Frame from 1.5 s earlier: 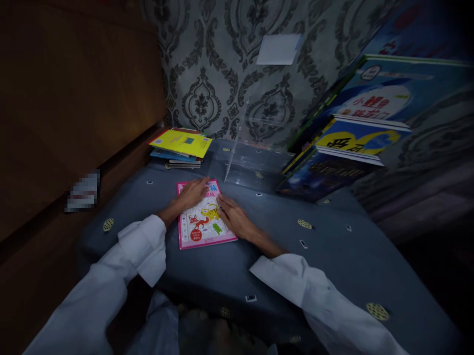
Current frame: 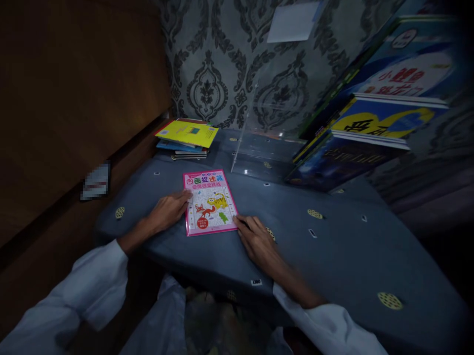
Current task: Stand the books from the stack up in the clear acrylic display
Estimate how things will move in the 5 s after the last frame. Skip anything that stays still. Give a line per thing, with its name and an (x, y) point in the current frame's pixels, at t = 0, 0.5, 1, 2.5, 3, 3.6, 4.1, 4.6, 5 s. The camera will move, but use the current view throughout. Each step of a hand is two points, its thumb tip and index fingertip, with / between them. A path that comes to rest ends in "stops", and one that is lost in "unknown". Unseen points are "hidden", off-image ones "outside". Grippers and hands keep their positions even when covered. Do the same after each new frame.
left hand: (186, 204)/(193, 196) (190, 245)/(203, 237) (233, 245)/(239, 242) (215, 186)/(227, 181) (220, 227)/(236, 222) (196, 199)/(196, 185) (191, 182)/(187, 176) (201, 174)/(201, 178) (215, 181)/(209, 176)
right hand: (239, 231)/(227, 218) (245, 229)/(231, 214) (248, 228)/(236, 213) (245, 229)/(232, 220) (245, 230)/(231, 223) (230, 215)/(222, 207) (225, 212)/(220, 201) (230, 204)/(229, 190) (239, 199)/(235, 189)

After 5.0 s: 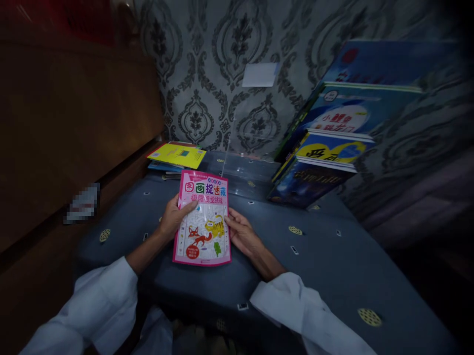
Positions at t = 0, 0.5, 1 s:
pink picture book with fox and tiger: (203, 218) (208, 215) (213, 208)
left hand: (199, 201)/(195, 195) (203, 215)/(204, 208) (200, 216)/(208, 207)
right hand: (223, 218)/(220, 208) (233, 218)/(224, 212) (236, 215)/(224, 210)

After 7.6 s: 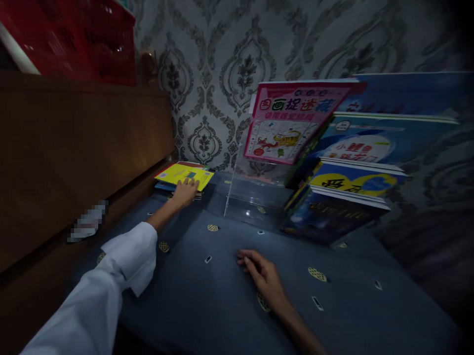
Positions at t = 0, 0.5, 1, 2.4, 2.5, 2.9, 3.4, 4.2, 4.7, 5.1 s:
yellow math workbook: (184, 177) (188, 198) (198, 260) (198, 268) (199, 268) (196, 264) (195, 262) (194, 261) stops
left hand: (195, 190)/(200, 182) (178, 226)/(194, 216) (174, 304)/(195, 294) (179, 231)/(184, 219) (179, 231)/(183, 218) (179, 231)/(184, 219) (179, 230)/(183, 219) (187, 236)/(194, 221) (182, 242)/(194, 234) (180, 256)/(193, 248)
right hand: (243, 256)/(236, 253) (241, 256)/(236, 254) (224, 267)/(220, 260) (183, 235)/(179, 226) (183, 232)/(179, 222) (188, 234)/(189, 221) (207, 237)/(207, 224) (212, 235)/(208, 225) (212, 235)/(208, 225) unknown

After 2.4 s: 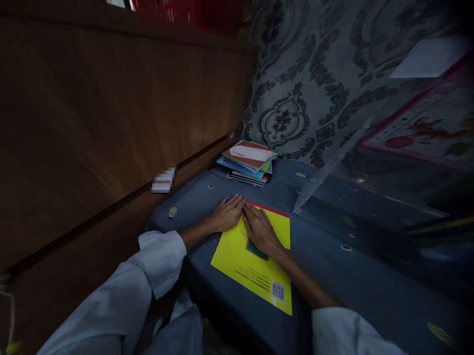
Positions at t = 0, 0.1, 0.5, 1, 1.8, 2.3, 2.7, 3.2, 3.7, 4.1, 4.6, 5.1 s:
yellow math workbook: (256, 254) (256, 254) (253, 249) (252, 247) (251, 246) (252, 246) stops
left hand: (240, 213)/(245, 202) (240, 212)/(244, 201) (239, 212)/(244, 201) (239, 211)/(243, 201) (249, 220)/(256, 207) (245, 224)/(256, 220) (244, 237)/(257, 235) (233, 267)/(251, 266) (228, 281)/(249, 274) (228, 280)/(249, 273) (244, 270)/(259, 261) (260, 249)/(271, 240)
right hand: (244, 217)/(239, 207) (243, 214)/(238, 203) (249, 218)/(249, 206) (272, 228)/(271, 215) (277, 228)/(272, 216) (277, 228)/(272, 216) unknown

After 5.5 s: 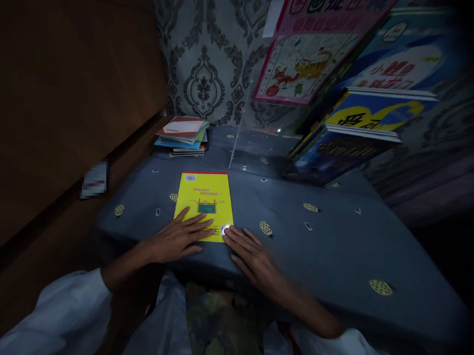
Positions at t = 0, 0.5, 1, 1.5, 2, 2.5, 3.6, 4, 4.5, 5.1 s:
yellow math workbook: (204, 205) (203, 235) (235, 211) (216, 199) (218, 209) (218, 209) (214, 206) stops
left hand: (202, 250)/(217, 232) (183, 274)/(209, 270) (211, 205)/(216, 202) (211, 149)/(208, 154) (200, 183)/(203, 181) (199, 184)/(204, 177) (199, 182)/(204, 177) (213, 194)/(218, 186) (227, 236)/(246, 236) (218, 243)/(243, 250)
right hand: (234, 255)/(218, 236) (235, 291)/(217, 276) (240, 220)/(230, 214) (240, 198)/(245, 206) (242, 203)/(244, 209) (201, 191)/(199, 180) (233, 189)/(229, 179) (233, 189)/(230, 179) (232, 189)/(229, 179) (230, 209)/(229, 189)

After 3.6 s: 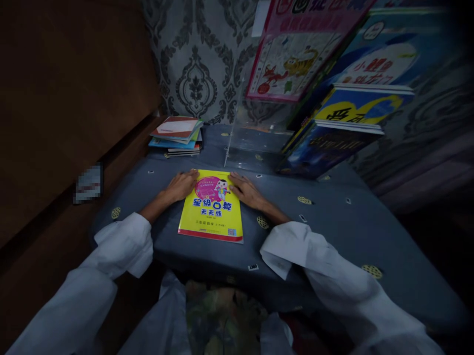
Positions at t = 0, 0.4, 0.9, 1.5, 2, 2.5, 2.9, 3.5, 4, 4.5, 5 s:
yellow math workbook: (212, 204) (212, 204) (213, 203) (213, 202) (214, 203) (214, 205) (210, 204) (203, 200) (206, 195) (207, 200) (206, 200)
left hand: (196, 181)/(201, 176) (210, 193)/(215, 184) (226, 233)/(244, 232) (217, 240)/(242, 246) (206, 243)/(219, 228) (205, 215)/(207, 192) (205, 192)/(206, 178) (208, 241)/(216, 216) (209, 232)/(214, 229) (213, 224)/(212, 232) (218, 214)/(226, 203)
right hand: (229, 187)/(225, 177) (229, 187)/(226, 177) (229, 186)/(225, 177) (227, 207)/(226, 187) (233, 232)/(230, 201) (233, 234)/(229, 202) (225, 238)/(223, 207) (233, 192)/(229, 183) (230, 204)/(224, 197) (225, 214)/(219, 202) (224, 217)/(220, 201)

